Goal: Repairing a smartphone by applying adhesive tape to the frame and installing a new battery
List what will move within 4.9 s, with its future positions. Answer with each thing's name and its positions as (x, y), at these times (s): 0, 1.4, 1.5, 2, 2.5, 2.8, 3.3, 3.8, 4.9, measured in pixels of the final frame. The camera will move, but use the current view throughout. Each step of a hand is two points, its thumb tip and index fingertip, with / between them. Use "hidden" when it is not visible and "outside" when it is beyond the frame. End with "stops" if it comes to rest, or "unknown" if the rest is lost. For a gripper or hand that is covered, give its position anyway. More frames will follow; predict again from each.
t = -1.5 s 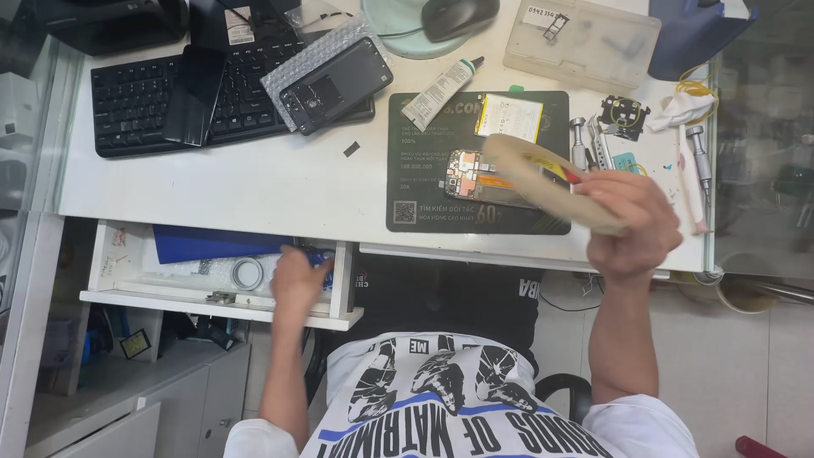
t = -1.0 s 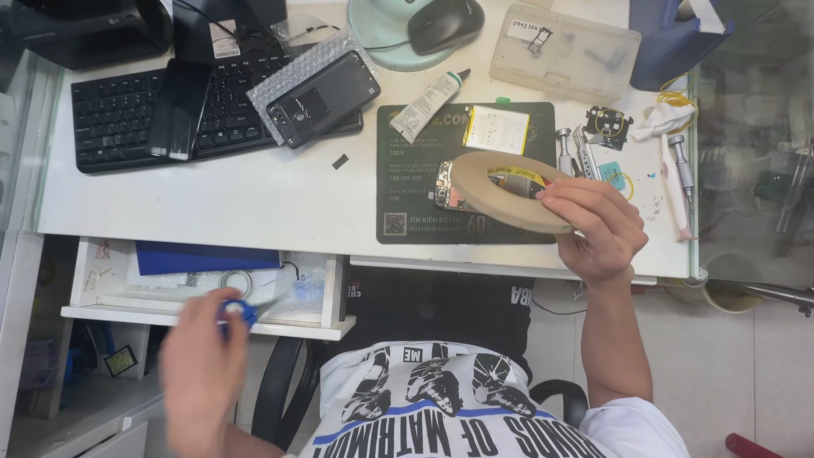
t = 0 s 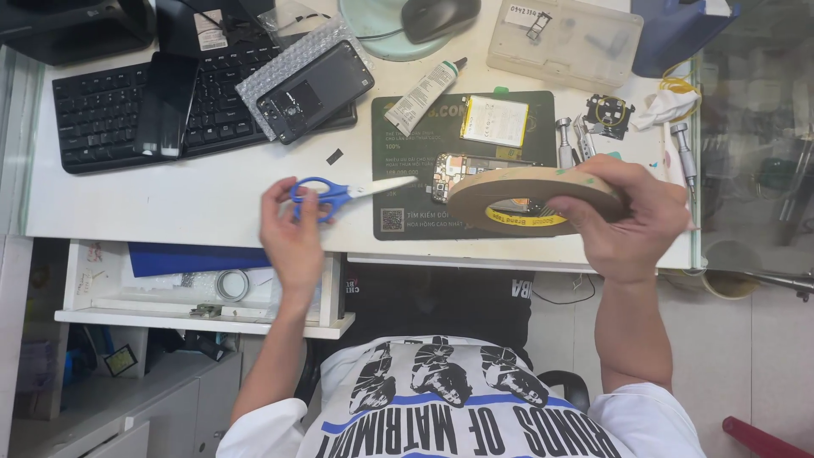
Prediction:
brown adhesive tape roll: (534, 201) (489, 246) (488, 246) (463, 218) (434, 202) (437, 199) (424, 192) (430, 171) (438, 139)
blue-handled scissors: (343, 195) (326, 193) stops
left hand: (312, 193)/(295, 182) (461, 282)/(483, 237) (470, 283)/(483, 239) (471, 284)/(461, 233) (476, 273)/(453, 239) (480, 275)/(453, 246) (476, 259)/(452, 234) (478, 240)/(460, 213) (481, 215)/(459, 184)
right hand: (549, 195)/(578, 176) (506, 221)/(501, 227) (500, 233)/(497, 232) (492, 240)/(486, 232) (490, 243)/(486, 233) (497, 242)/(507, 232) (488, 247)/(496, 240) (490, 226)/(498, 220) (489, 195)/(496, 186)

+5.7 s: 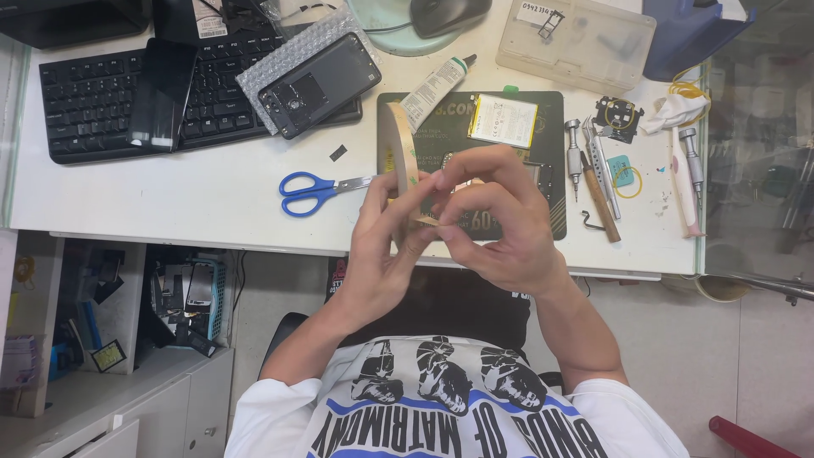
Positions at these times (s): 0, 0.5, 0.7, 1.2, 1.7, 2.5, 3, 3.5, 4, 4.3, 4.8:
brown adhesive tape roll: (406, 172) (387, 186) (333, 209) (302, 305) (254, 283) (329, 196) (373, 183) (401, 194) (407, 198) (387, 188) (293, 214)
blue-handled scissors: (329, 188) (329, 188) (329, 188) (359, 181) (376, 177) (401, 224) (546, 216) (508, 211) (500, 215) (492, 213) (438, 206)
short strip of adhesive tape: hidden hidden hidden hidden hidden hidden hidden hidden hidden (391, 196) (250, 190)
left hand: (434, 228)/(440, 170) (409, 235)/(419, 195) (329, 251)/(347, 207) (291, 350)/(311, 304) (249, 351)/(252, 301) (336, 233)/(348, 183) (386, 217)/(397, 173) (416, 238)/(435, 190) (418, 215)/(445, 200) (388, 201)/(413, 198) (280, 250)/(271, 211)
right hand: (440, 220)/(445, 220) (428, 230)/(425, 208) (418, 153)/(411, 145) (317, 190)/(281, 183) (401, 187)/(411, 173) (474, 251)/(423, 214) (568, 232)/(550, 201) (540, 224)/(514, 195) (534, 220)/(502, 199) (525, 212)/(496, 201) (453, 224)/(443, 198)

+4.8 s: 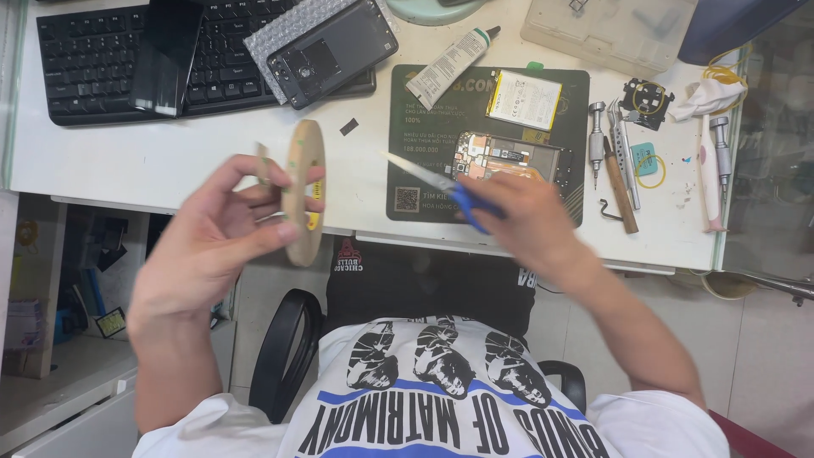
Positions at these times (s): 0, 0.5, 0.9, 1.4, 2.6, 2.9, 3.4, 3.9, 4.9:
brown adhesive tape roll: (305, 192) (294, 198) (317, 179) stops
blue-handled scissors: (454, 191) (385, 180) (396, 178) stops
short strip of adhesive tape: (263, 165) (301, 169) (392, 184) (495, 202) (513, 185) (513, 185) (515, 185) (516, 188) (507, 185)
left hand: (293, 229)/(285, 188) (307, 230)/(322, 191) (342, 234)/(366, 200) (492, 224)/(486, 213) (486, 190)/(506, 182) (489, 190)/(504, 184) (489, 189)/(505, 184) (503, 189)/(528, 157) (512, 189)/(504, 158)
right hand: (469, 210)/(460, 183) (416, 199)/(408, 205) (457, 206)/(441, 190) (521, 213)/(513, 194) (527, 183)/(523, 188) (527, 181)/(525, 187) (515, 191)/(516, 183) (526, 195)/(526, 188) (530, 177)/(529, 164)

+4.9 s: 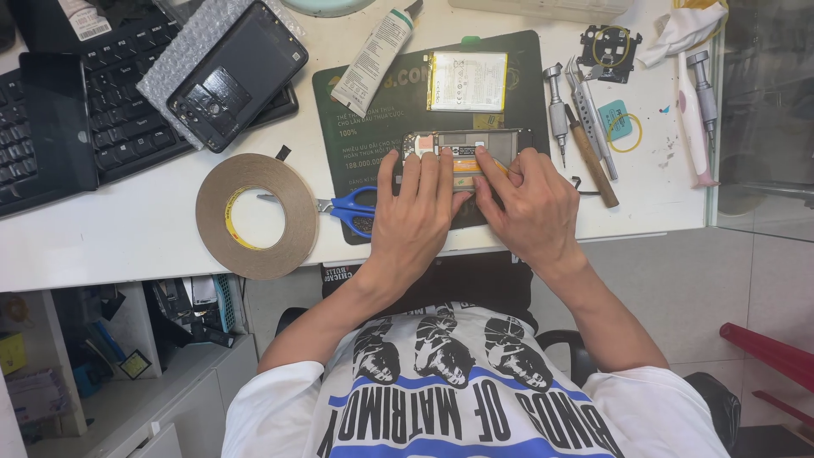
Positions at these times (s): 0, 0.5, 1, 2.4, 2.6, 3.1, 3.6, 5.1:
brown adhesive tape roll: (257, 216) (257, 216) (257, 216) (299, 226) (299, 224) (286, 220) (269, 235) (278, 238)
blue-handled scissors: (333, 207) (333, 207) (333, 207) (333, 207) (333, 207) (333, 207) (343, 213) (400, 250)
left hand: (465, 189)/(449, 156) (467, 188)/(445, 156) (469, 190)/(444, 159) (346, 297)/(303, 239) (334, 292)/(256, 225) (320, 281)/(319, 255) (309, 296)/(309, 256) (302, 297)/(308, 260)
right hand: (481, 173)/(479, 154) (476, 175)/(469, 151) (481, 173)/(472, 153) (325, 278)/(308, 276) (324, 272)/(312, 275) (356, 229)/(337, 223) (387, 223)/(343, 195) (432, 242)/(401, 237)

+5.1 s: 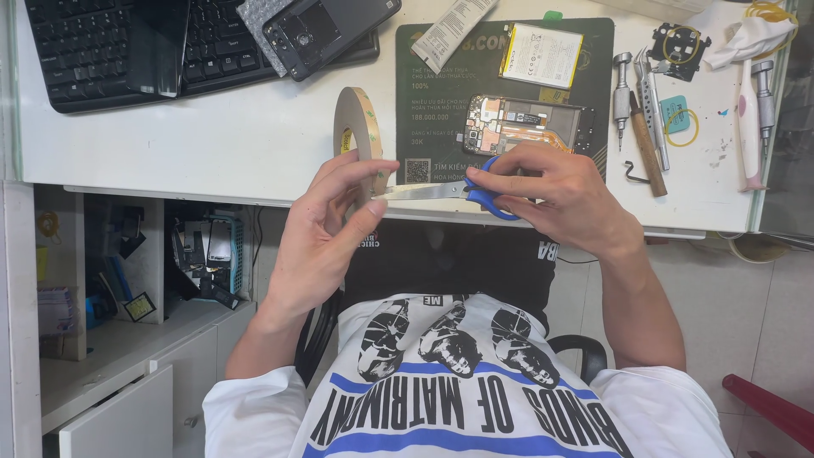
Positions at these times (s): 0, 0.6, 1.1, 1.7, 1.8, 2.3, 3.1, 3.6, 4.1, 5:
brown adhesive tape roll: (357, 155) (352, 160) (323, 188) (250, 156) (246, 143) stops
blue-handled scissors: (466, 190) (459, 188) (427, 196) (380, 167) (376, 165) (389, 156) stops
short strip of adhesive tape: hidden (355, 181) (298, 181) (278, 150) (277, 147) (501, 126) (551, 90) (524, 104) stops
left hand: (382, 201)/(394, 168) (360, 186)/(366, 178) (351, 240)/(311, 186) (291, 208)/(279, 150) (277, 204)/(276, 144) (484, 173)/(491, 143) (510, 143)/(526, 80) (500, 163)/(512, 99) (498, 156)/(518, 104) (498, 156)/(517, 103)
right hand: (492, 192)/(470, 177) (479, 183)/(462, 173) (456, 198)/(433, 183) (406, 175)/(403, 165) (414, 183)/(388, 162) (518, 133)/(516, 115) (572, 87)/(573, 98) (535, 97)/(542, 98) (533, 99)/(535, 104) (531, 103)/(541, 106)

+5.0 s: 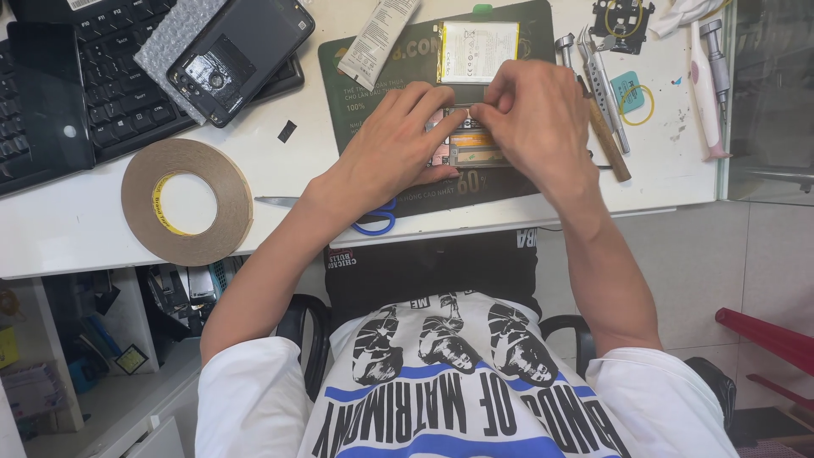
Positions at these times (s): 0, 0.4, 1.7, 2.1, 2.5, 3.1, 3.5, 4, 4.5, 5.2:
brown adhesive tape roll: (187, 202) (187, 202) (187, 202) (207, 201) (263, 193) (263, 194) (257, 193) (255, 192) (251, 198) (249, 199)
blue-handled scissors: (320, 206) (320, 206) (320, 206) (320, 206) (320, 206) (320, 206) (320, 206) (320, 206) (348, 211) (387, 216)
left hand: (454, 169)/(461, 115) (454, 169)/(459, 116) (311, 224)/(264, 176) (267, 243)/(223, 197) (310, 225)/(252, 181) (322, 226)/(290, 174) (316, 224)/(260, 172) (310, 222)/(304, 187) (294, 239)/(292, 208) (286, 242)/(284, 213)
right hand: (478, 108)/(489, 109) (471, 110)/(500, 107) (593, 99)/(588, 99) (515, 140)/(511, 138) (300, 213)/(275, 179) (303, 203)/(301, 202) (303, 196)/(292, 171) (310, 200)/(302, 192) (387, 225)/(367, 204) (412, 228)/(386, 204)

